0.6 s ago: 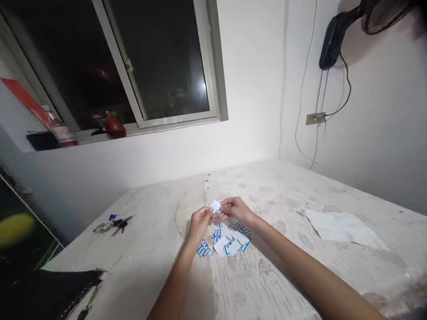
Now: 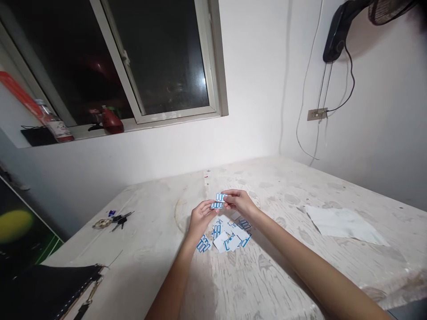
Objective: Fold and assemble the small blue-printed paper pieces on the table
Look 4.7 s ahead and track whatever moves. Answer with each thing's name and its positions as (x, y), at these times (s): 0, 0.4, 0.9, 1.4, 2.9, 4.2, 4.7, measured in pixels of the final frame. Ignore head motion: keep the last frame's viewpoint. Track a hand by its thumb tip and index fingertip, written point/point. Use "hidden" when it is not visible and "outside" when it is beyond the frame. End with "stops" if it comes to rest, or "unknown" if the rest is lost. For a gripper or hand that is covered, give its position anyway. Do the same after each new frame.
right hand: (224, 198)/(221, 195) (222, 205)/(222, 201) (221, 204)/(221, 201) (224, 202)/(221, 199) (235, 219)/(233, 215) (238, 219)/(234, 216) (244, 221)/(238, 213)

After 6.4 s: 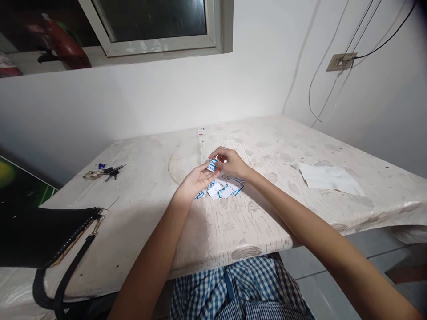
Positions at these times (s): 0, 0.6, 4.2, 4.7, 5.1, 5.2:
small stack of blue-printed paper pieces: (211, 165) (212, 165) (207, 160) (209, 161) (199, 158) (196, 155)
left hand: (210, 163)/(214, 161) (211, 164)/(214, 160) (204, 162)/(204, 162) (207, 163)/(207, 163) (196, 160)/(196, 158) (194, 160)/(194, 157)

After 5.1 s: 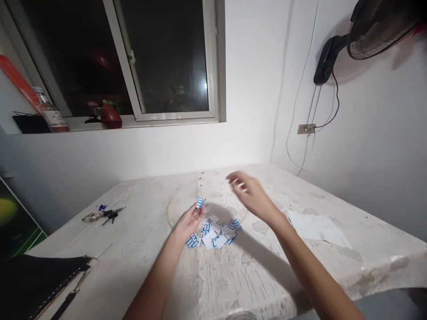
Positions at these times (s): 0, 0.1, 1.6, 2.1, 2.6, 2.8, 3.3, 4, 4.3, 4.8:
small stack of blue-printed paper pieces: (200, 204) (198, 201) (213, 208) (216, 210) (218, 210) (220, 212) (222, 214) (222, 213) (222, 212) (219, 210)
left hand: (197, 206)/(197, 204) (196, 205)/(196, 203) (210, 208)/(212, 209) (215, 208)/(217, 210) (215, 210)/(218, 210) (217, 211)/(220, 213) (221, 212)/(224, 215) (221, 212)/(222, 215) (222, 214)/(222, 216) (219, 212)/(218, 214)

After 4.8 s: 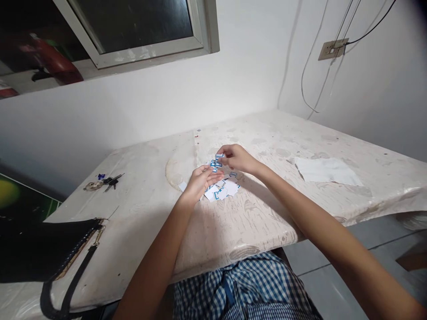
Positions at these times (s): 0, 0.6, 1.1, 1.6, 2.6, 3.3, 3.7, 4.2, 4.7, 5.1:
small stack of blue-printed paper pieces: (215, 165) (217, 165) (218, 166) (217, 166) (204, 163) (208, 165) (210, 166) (216, 170) (216, 168) (210, 162)
blue-printed paper piece: hidden hidden hidden hidden hidden (233, 172) (227, 162) (218, 168) (217, 166) hidden
left hand: (215, 168)/(214, 169) (221, 170)/(220, 167) (221, 171)/(222, 166) (222, 172)/(223, 164) (208, 168)/(209, 167) (211, 170)/(213, 169) (213, 172)/(214, 170) (220, 176)/(222, 170) (221, 173)/(221, 169) (213, 169)/(214, 168)
right hand: (219, 161)/(218, 160) (220, 162)/(217, 160) (220, 164)/(214, 161) (219, 165)/(219, 169) (236, 175)/(231, 175) (242, 176)/(234, 174) (233, 159)/(224, 160) (220, 164)/(216, 164) (221, 164)/(216, 163) (224, 165)/(219, 162)

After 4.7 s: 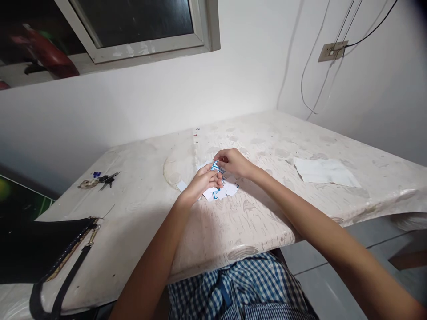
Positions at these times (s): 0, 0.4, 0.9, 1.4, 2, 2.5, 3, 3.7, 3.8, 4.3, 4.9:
small stack of blue-printed paper pieces: (215, 167) (209, 162) (201, 160) (209, 164) (211, 165) (210, 165) (202, 162) (210, 165) (212, 166) stops
blue-printed paper piece: hidden hidden (222, 171) (212, 163) (212, 164) (211, 164) hidden hidden hidden hidden hidden
blue-printed paper piece: hidden hidden hidden (221, 174) (221, 174) (221, 174) (218, 175) (216, 159) (214, 162) (214, 167) (214, 166)
left hand: (219, 173)/(220, 169) (212, 168)/(212, 167) (205, 167)/(205, 164) (213, 170)/(214, 167) (217, 172)/(217, 166) (213, 169)/(211, 167) (205, 168)/(201, 168) (211, 171)/(209, 171) (215, 173)/(212, 172) (217, 170)/(214, 171) (218, 168)/(217, 170)
right hand: (220, 163)/(215, 162) (223, 164)/(218, 161) (233, 177)/(230, 178) (221, 156)/(214, 159) (221, 160)/(212, 166) (220, 161)/(209, 164) (225, 172)/(219, 174) (225, 156)/(213, 144) (222, 158)/(210, 147) (220, 163)/(204, 153) (218, 162)/(205, 154)

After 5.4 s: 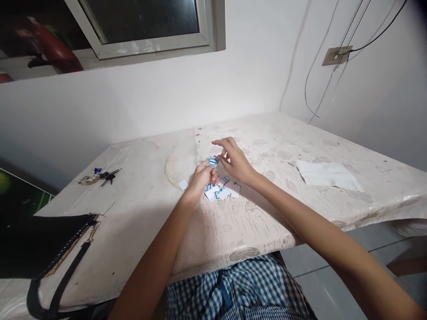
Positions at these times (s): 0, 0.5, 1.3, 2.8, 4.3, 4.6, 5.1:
small stack of blue-printed paper pieces: (213, 162) (201, 159) (201, 160) (203, 160) (214, 163) (214, 163) (200, 158)
blue-printed paper piece: hidden hidden (217, 165) (205, 156) (217, 159) (216, 159) (200, 155)
left hand: (216, 167)/(214, 167) (205, 165)/(202, 164) (205, 165)/(204, 165) (208, 165)/(206, 166) (219, 169)/(219, 168) (219, 173)/(220, 167) (204, 166)/(201, 165)
right hand: (223, 158)/(211, 146) (231, 183)/(228, 185) (222, 162)/(221, 166) (220, 164)/(218, 160) (217, 155)/(220, 159) (217, 156)/(221, 159) (220, 158)/(219, 154)

